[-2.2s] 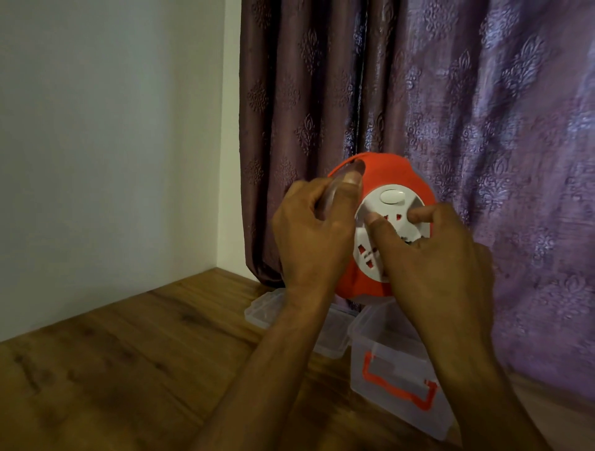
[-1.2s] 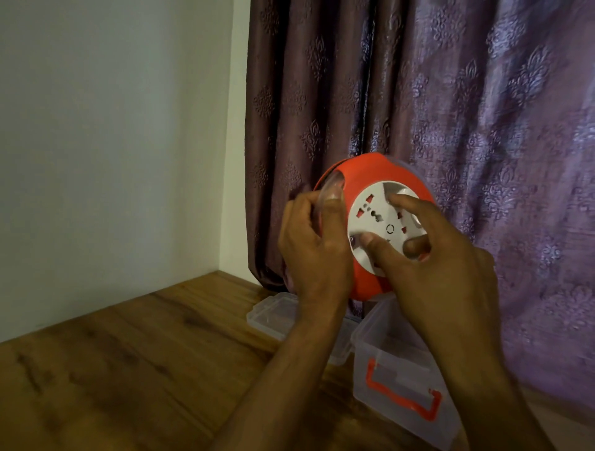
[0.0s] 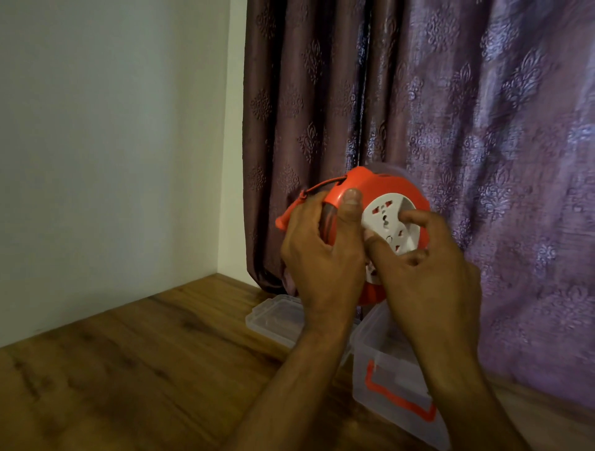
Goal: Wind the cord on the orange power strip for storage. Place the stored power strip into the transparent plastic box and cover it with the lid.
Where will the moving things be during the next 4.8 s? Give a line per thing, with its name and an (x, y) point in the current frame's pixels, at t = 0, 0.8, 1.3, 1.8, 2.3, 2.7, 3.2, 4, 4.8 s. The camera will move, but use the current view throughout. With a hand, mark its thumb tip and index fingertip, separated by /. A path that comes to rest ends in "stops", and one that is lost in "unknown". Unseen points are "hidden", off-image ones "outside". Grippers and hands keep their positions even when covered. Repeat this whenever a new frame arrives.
orange round power strip reel: (381, 232) (397, 239) (392, 237) (393, 238) (389, 244) (392, 248) (393, 251) (252, 418) outside
transparent plastic box with orange handles: (402, 374) (402, 374) (402, 374) (402, 374) (402, 374) (402, 374) (402, 374) (402, 374) (420, 404)
left hand: (348, 190)/(343, 196) (342, 190)/(347, 196) (334, 186)/(345, 190) (315, 178)/(337, 200) (312, 192)/(336, 208) (334, 199)/(342, 209) (341, 199)/(348, 210) (230, 354)/(236, 373) (301, 346)/(299, 322)
right hand: (368, 231)/(400, 210) (371, 264)/(375, 199) (355, 257)/(370, 200) (362, 258)/(366, 206) (360, 266)/(365, 212) (353, 262)/(376, 208) (351, 263)/(380, 211) (266, 388)/(288, 360) (375, 338)/(380, 335)

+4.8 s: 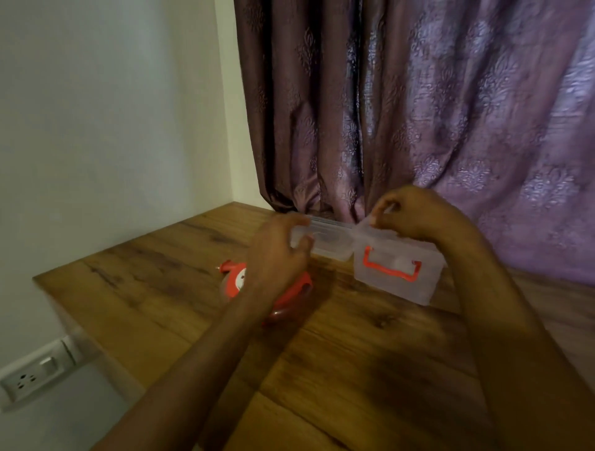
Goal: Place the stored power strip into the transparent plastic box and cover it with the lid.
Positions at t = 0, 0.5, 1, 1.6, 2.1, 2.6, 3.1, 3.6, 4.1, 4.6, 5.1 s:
orange round power strip reel: (245, 282) (245, 282) (245, 282) (245, 282) (245, 282) (258, 277) (308, 193) (396, 290) (387, 325) (383, 318) (383, 318)
transparent plastic box with orange handles: (400, 260) (403, 275) (371, 352) (365, 347) (361, 351) stops
transparent plastic lid: (325, 237) (325, 237) (325, 237) (325, 237) (325, 237) (325, 237) (325, 237) (325, 237) (325, 237) (325, 237) (311, 235)
left hand: (307, 232)/(305, 216) (363, 271)/(376, 254) (311, 356)/(338, 333) (310, 358)/(329, 341) (238, 292)/(223, 299) (248, 278)/(228, 273) (290, 188)/(264, 179) (334, 270)/(333, 270) (341, 317)/(335, 310) (308, 256)/(308, 241) (324, 260)/(321, 243)
right hand: (369, 223)/(373, 221) (405, 294)/(399, 272) (372, 396)/(363, 378) (383, 403)/(363, 386) (291, 245)/(296, 237) (285, 273)/(299, 265) (335, 197)/(329, 179) (403, 262)/(372, 221) (381, 289)/(365, 258) (378, 231)/(362, 228) (394, 220)/(380, 213)

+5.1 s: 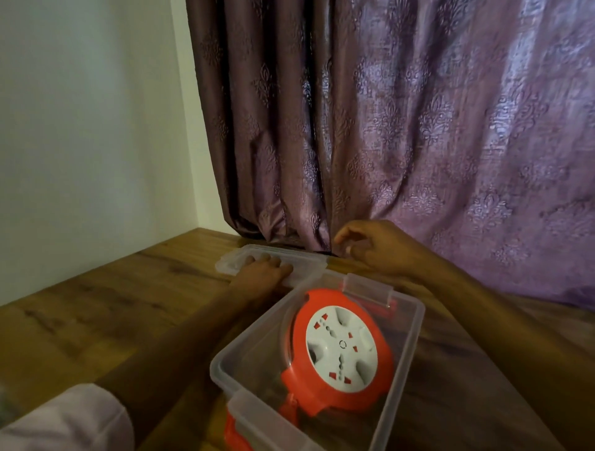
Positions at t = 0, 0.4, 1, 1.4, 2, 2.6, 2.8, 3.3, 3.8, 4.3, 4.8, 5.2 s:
orange round power strip reel: (339, 351) (339, 351) (339, 351) (339, 351) (339, 351) (339, 351) (339, 351) (339, 351) (317, 335) (317, 331) (312, 302) (300, 278)
transparent plastic box with orange handles: (321, 374) (321, 374) (321, 374) (321, 374) (321, 374) (321, 374) (321, 374) (321, 386) (313, 366) (312, 363) (304, 319) (294, 295)
transparent plastic lid: (273, 263) (272, 206) (311, 316) (320, 352) (324, 359) (314, 382) (310, 377) (311, 379) (311, 360) (310, 353) (298, 297) (287, 267)
left hand: (287, 287)/(284, 269) (284, 180)/(286, 178) (294, 238)/(290, 251) (304, 270)/(295, 279) (296, 276)/(288, 272) outside/(311, 375) (299, 433)/(314, 371) (320, 427)/(300, 380) (259, 350)/(246, 355) (256, 343)/(248, 352) (230, 263)/(239, 266) (270, 279)/(263, 252)
right hand: (350, 246)/(336, 240) (341, 226)/(348, 174) (375, 228)/(390, 245) (387, 278)/(398, 285) (393, 284)/(382, 284) (354, 273)/(362, 261) (342, 269)/(351, 260) (334, 266)/(353, 260) (334, 272)/(342, 292) (333, 265)/(353, 269) (367, 270)/(364, 267) (362, 251)/(357, 244)

